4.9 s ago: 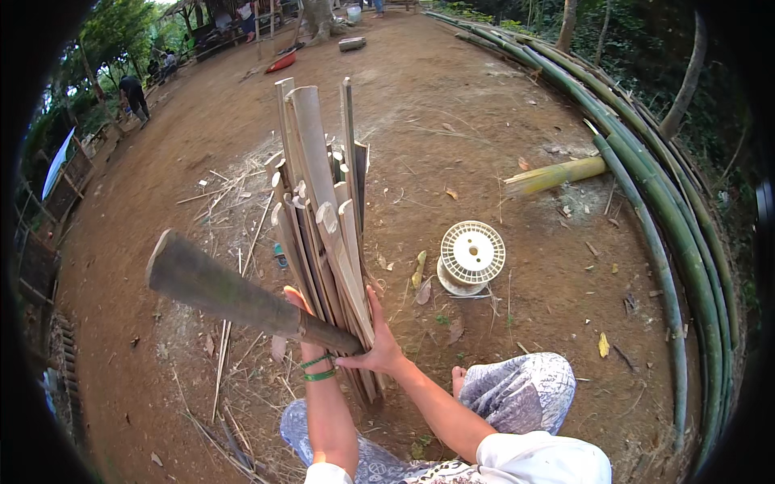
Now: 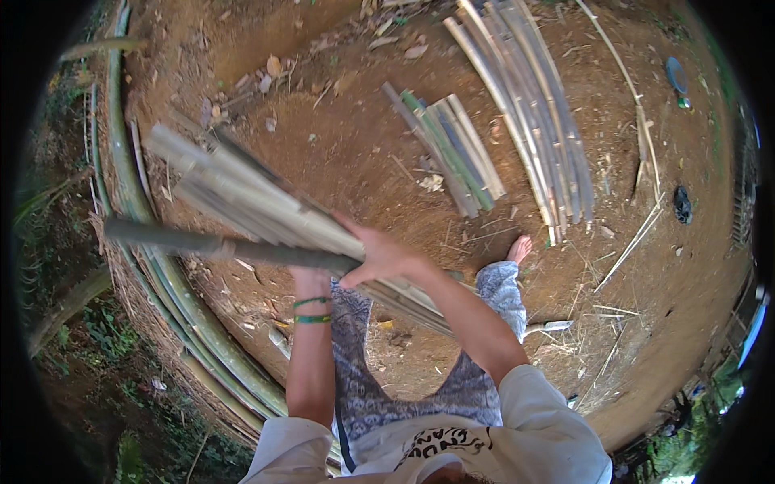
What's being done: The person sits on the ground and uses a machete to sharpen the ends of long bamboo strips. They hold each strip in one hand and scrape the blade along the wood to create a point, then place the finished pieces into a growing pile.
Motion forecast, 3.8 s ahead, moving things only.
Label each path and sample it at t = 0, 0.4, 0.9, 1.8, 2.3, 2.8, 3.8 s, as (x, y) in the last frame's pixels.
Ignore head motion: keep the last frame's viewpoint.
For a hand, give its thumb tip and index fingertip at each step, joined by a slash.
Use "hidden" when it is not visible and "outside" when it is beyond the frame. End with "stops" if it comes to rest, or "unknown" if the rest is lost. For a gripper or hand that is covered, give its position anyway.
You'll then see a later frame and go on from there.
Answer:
bundle of split bamboo strips: (297, 236) (351, 172) (371, 173) (376, 183) stops
left hand: (280, 218)/(298, 198) (322, 144)/(336, 152) (360, 164)/(337, 170) (375, 197)/(346, 199) (380, 206)/(349, 202) (372, 242)/(368, 245) (500, 361)/(503, 348)
right hand: (349, 284)/(339, 209) (356, 188)/(358, 167) (382, 159)/(398, 147) (438, 140)/(433, 123) (416, 186)/(421, 167) (470, 239)/(470, 234) (483, 365)/(479, 364)

